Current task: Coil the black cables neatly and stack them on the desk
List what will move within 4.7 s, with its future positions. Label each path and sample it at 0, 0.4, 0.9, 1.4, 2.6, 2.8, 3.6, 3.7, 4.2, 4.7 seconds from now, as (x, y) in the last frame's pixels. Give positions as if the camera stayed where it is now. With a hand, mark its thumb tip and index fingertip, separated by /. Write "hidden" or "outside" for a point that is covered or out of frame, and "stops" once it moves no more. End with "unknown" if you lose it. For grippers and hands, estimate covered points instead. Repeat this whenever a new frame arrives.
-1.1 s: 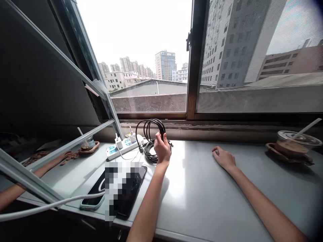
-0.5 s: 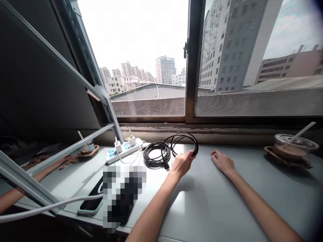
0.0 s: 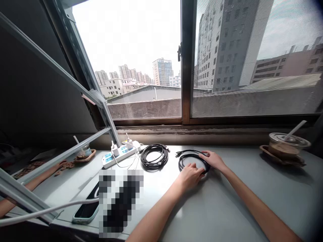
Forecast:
black HDMI cable: (193, 162) (197, 167) (177, 129) (184, 129) (184, 140) (181, 143) (183, 132) (186, 134) (188, 132) (174, 132)
left hand: (204, 176)/(202, 174) (205, 157)/(206, 160) (189, 112)/(188, 121) (164, 117)/(166, 115) (191, 116)/(197, 116) (183, 116)/(184, 108) (169, 115)/(164, 117) (174, 115)/(174, 119) (160, 111)/(155, 110) (148, 110)/(142, 112)
right hand: (201, 154)/(202, 152) (192, 146)/(189, 149) (186, 123)/(180, 128) (214, 111)/(214, 101) (179, 136)/(176, 136) (179, 142)/(180, 144) (197, 116)/(199, 117) (198, 116)/(200, 117) (212, 111)/(206, 115) (196, 126)/(195, 122)

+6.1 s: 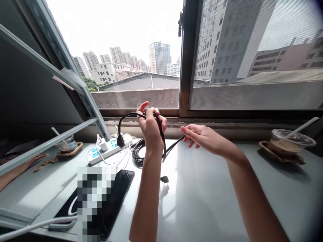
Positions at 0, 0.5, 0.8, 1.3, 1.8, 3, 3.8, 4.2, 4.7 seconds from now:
black HDMI cable: (161, 138) (172, 135) (180, 127) (194, 126) (185, 124) (199, 146) (208, 117) (216, 109) (199, 102)
left hand: (156, 109)/(147, 100) (159, 104)/(155, 104) (143, 102)/(138, 100) (146, 97)/(155, 116) (159, 92)/(157, 135) (182, 114)/(180, 129) (184, 103)/(174, 133) (186, 108)/(176, 138) (171, 110)/(173, 132)
right hand: (182, 129)/(180, 138) (211, 109)/(205, 104) (244, 96)/(238, 90) (250, 97)/(233, 88) (209, 114)/(200, 112) (197, 130)/(199, 140) (217, 111)/(216, 104) (229, 104)/(218, 105) (209, 108)/(203, 105)

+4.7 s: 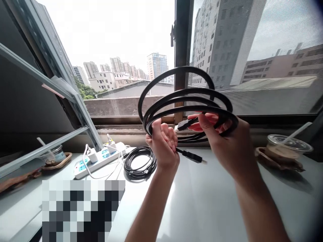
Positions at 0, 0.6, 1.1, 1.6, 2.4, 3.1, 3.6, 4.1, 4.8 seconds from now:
black HDMI cable: (188, 111) (189, 121) (186, 163) (188, 173) (186, 174) (183, 164) (184, 163) (184, 168) (184, 168)
left hand: (160, 119)/(162, 144) (179, 122)/(176, 134) (180, 156)/(179, 158) (175, 170)/(169, 156) (177, 165)/(174, 161) (173, 156)/(172, 150) (174, 154)/(172, 148) (181, 162)/(181, 150) (177, 160)/(178, 154)
right hand: (198, 117)/(193, 114) (195, 118)/(193, 116) (189, 151)/(188, 149) (191, 159)/(192, 159) (191, 166)/(192, 162) (188, 163)/(187, 161) (186, 174)/(185, 175) (185, 171)/(186, 173) (196, 176)/(193, 179)

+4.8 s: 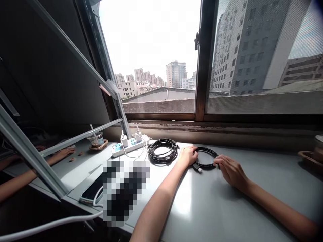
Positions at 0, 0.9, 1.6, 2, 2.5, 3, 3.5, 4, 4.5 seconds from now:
left hand: (197, 152)/(198, 148) (190, 147)/(188, 147) (191, 151)/(191, 149) (189, 147)/(190, 144) (190, 147)/(191, 145) (177, 149)/(177, 142) (179, 151)/(178, 147) stops
right hand: (218, 164)/(215, 167) (216, 154)/(215, 150) (209, 159)/(208, 151) (209, 160)/(208, 151) (219, 153)/(217, 149) (234, 159)/(230, 159) (233, 160)/(230, 159) (236, 147)/(234, 153) (233, 148)/(236, 153)

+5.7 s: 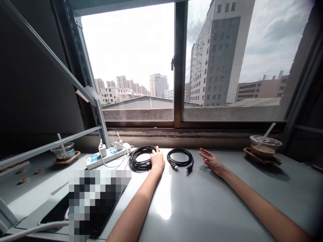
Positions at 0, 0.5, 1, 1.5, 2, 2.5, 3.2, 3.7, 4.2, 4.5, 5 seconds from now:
black HDMI cable: (142, 158) (142, 158) (142, 158) (142, 158) (142, 158) (144, 158) (150, 149) (140, 117) (154, 111) (163, 110) (179, 106)
left hand: (161, 157)/(160, 153) (161, 156)/(160, 153) (161, 156)/(160, 153) (161, 157)/(160, 153) (161, 157)/(160, 153) (159, 152)/(153, 153) (147, 131)/(149, 133) (137, 92)/(147, 97) (139, 94)/(145, 102) (135, 100)/(138, 106) (119, 96)/(129, 103)
right hand: (200, 154)/(199, 150) (201, 151)/(201, 151) (201, 151)/(199, 150) (199, 154)/(199, 151) (200, 151)/(200, 151) (199, 151)/(199, 153) (199, 152)/(199, 153) (193, 148)/(185, 153) (185, 95)/(177, 105) (201, 92)/(191, 99) unknown

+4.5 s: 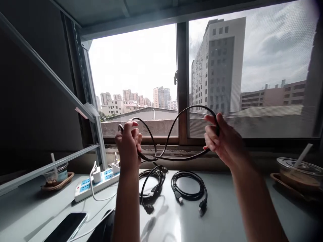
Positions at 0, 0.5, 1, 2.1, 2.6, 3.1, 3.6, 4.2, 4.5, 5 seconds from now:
black HDMI cable: (169, 141) (188, 127) (200, 150) (215, 179) (228, 178) (199, 149) (224, 160) (217, 132) (209, 145) (203, 146)
left hand: (133, 122)/(137, 128) (113, 119)/(126, 126) (115, 118)/(126, 143) (206, 136)/(218, 166) (209, 149)/(201, 142) (175, 128)/(169, 148) (204, 153)/(210, 185) (200, 138)/(198, 132) (188, 130)/(191, 130) (180, 126)/(186, 131)

